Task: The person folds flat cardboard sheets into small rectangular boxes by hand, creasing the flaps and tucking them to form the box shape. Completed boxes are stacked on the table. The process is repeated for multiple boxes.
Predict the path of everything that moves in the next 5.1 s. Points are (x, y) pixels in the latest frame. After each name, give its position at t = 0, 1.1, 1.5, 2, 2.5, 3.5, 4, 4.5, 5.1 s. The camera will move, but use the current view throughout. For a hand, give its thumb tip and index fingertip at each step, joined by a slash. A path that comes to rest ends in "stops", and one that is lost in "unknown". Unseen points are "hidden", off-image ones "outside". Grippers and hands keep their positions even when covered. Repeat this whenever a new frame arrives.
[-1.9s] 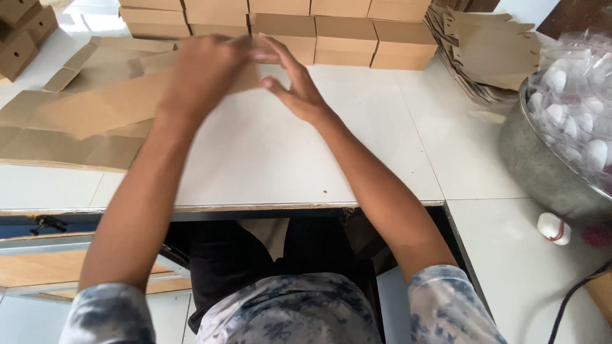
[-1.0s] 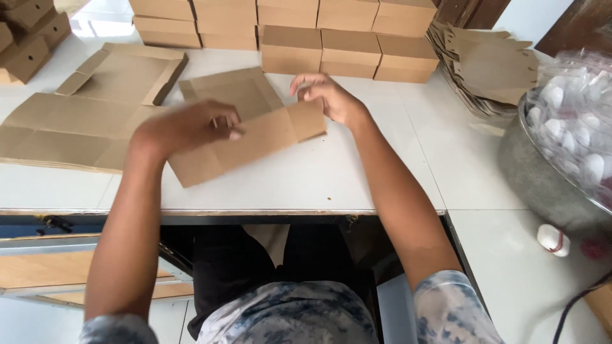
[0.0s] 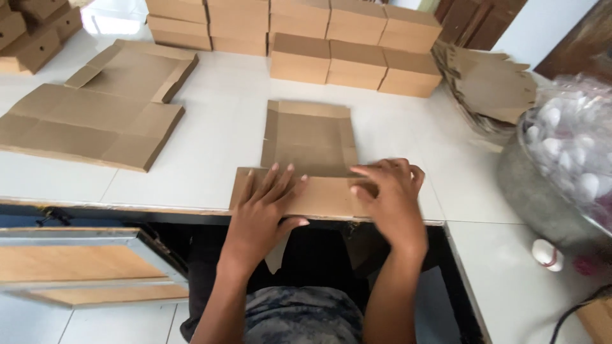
flat brown cardboard box blank: (310, 168) (306, 163) (306, 164) (314, 167) (316, 150) stops
left hand: (312, 224)/(304, 187) (307, 213)/(303, 184) (306, 212)/(303, 185) (279, 198)/(285, 195) (270, 155)/(260, 133) (277, 168)/(278, 152) (282, 169)/(282, 153) (281, 166)/(284, 159) (307, 128)/(304, 111)
right hand: (353, 192)/(349, 171) (296, 223)/(300, 180) (299, 223)/(298, 182) (352, 198)/(344, 194) (359, 152)/(355, 138) (273, 189)/(279, 159) (329, 173)/(341, 150) (303, 194)/(287, 159) (321, 175)/(335, 146)

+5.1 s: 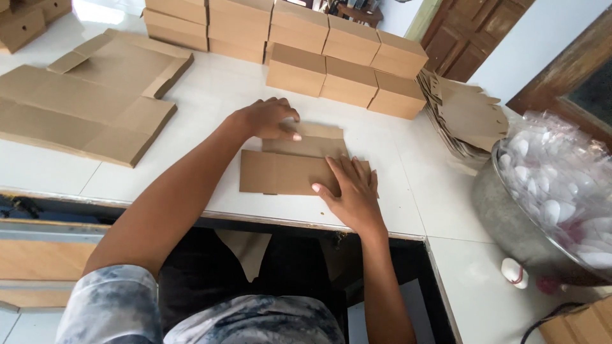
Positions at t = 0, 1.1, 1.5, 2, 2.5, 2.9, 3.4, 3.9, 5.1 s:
flat brown cardboard box blank: (306, 164) (302, 170) (296, 167) (300, 175) (301, 175) (299, 173) (298, 173) (296, 172) (306, 161)
left hand: (300, 139)/(297, 123) (268, 114)/(271, 110) (252, 106)/(265, 105) (269, 117)/(274, 116) (268, 115)/(273, 112) (268, 117)/(270, 114) (265, 116)/(268, 108) (266, 117)/(265, 112) (282, 111)/(272, 99)
right hand: (313, 187)/(328, 159) (310, 205)/(312, 168) (306, 243)/(305, 200) (291, 157)/(284, 117) (270, 119)/(274, 112) (298, 113)/(306, 109) (262, 117)/(267, 112) (296, 115)/(302, 108) (323, 93)/(317, 86)

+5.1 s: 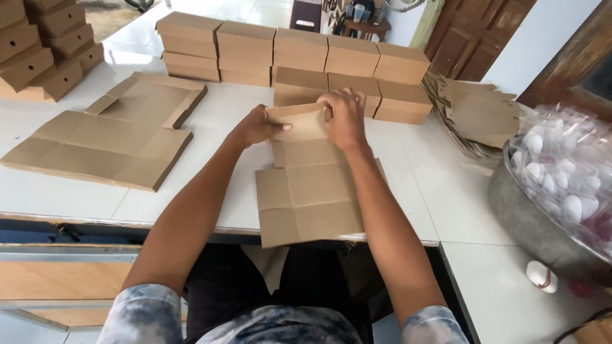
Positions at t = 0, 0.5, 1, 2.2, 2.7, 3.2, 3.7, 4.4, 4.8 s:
flat brown cardboard box blank: (316, 175) (306, 167) (298, 165) (299, 167) (297, 167) (297, 167) (296, 166) (297, 152) (301, 161)
left hand: (289, 129)/(279, 118) (281, 143)/(284, 129) (284, 131)/(287, 124) (297, 154)/(290, 128) (295, 156)/(290, 128) (291, 156)/(287, 126) (292, 159)/(286, 127) (272, 119)/(279, 104) (268, 95)/(268, 95)
right hand: (326, 108)/(319, 102) (319, 128)/(319, 126) (323, 150)/(314, 145) (295, 147)/(299, 129) (302, 141)/(310, 123) (287, 146)/(291, 131) (299, 147)/(306, 127) (333, 122)/(329, 108) (339, 106)/(344, 91)

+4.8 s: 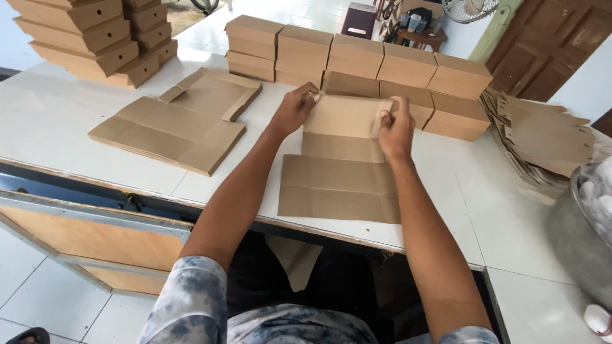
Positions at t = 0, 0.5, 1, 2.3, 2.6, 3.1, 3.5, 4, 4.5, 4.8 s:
flat brown cardboard box blank: (341, 164) (334, 169) (323, 173) (315, 175) (315, 175) (316, 172) (315, 173) (320, 177) stops
left hand: (318, 97)/(318, 97) (301, 97)/(301, 106) (301, 112)/(300, 112) (306, 123)/(299, 115) (295, 122)/(297, 119) (295, 117)/(300, 104) (305, 126)/(309, 107) (311, 135)/(308, 120) stops
right hand: (386, 114)/(393, 99) (375, 120)/(382, 102) (355, 137)/(355, 124) (343, 142)/(343, 131) stops

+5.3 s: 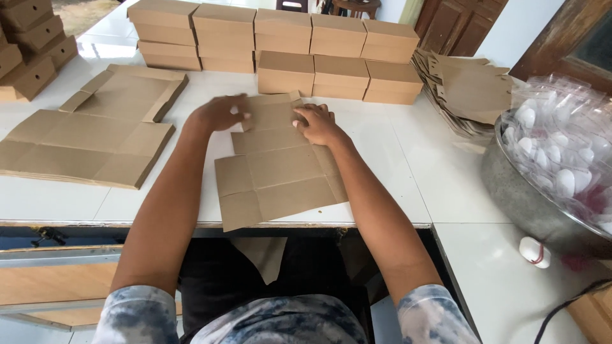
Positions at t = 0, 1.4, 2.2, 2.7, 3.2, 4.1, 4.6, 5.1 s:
left hand: (245, 116)/(243, 99) (267, 131)/(252, 91) (272, 113)/(268, 104) (284, 127)/(279, 113) (245, 155)/(230, 144) (265, 169)/(269, 134) (284, 157)/(280, 141) (238, 86)/(228, 73)

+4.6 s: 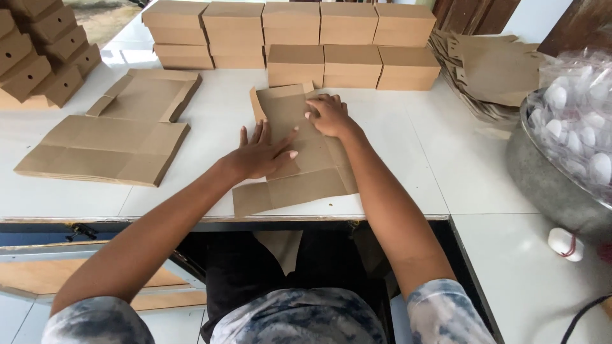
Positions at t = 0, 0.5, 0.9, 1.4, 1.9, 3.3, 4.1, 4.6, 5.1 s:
flat brown cardboard box blank: (301, 151) (300, 150) (300, 149) (301, 150) (303, 152) (289, 167) (292, 166) (291, 164) (297, 165)
left hand: (297, 151)/(294, 135) (251, 83)/(241, 70) (275, 98)/(265, 91) (289, 95)/(296, 81) (317, 139)/(323, 114) (322, 231)/(325, 187) (309, 205)/(285, 165) (305, 203)/(300, 177) (301, 202)/(300, 180)
right hand: (308, 115)/(306, 102) (308, 114)/(307, 102) (309, 114)/(305, 101) (309, 115)/(304, 102) (308, 115)/(305, 104) (294, 123)/(301, 105) (297, 120)/(302, 105) (297, 119)/(302, 105) (304, 114)/(304, 102)

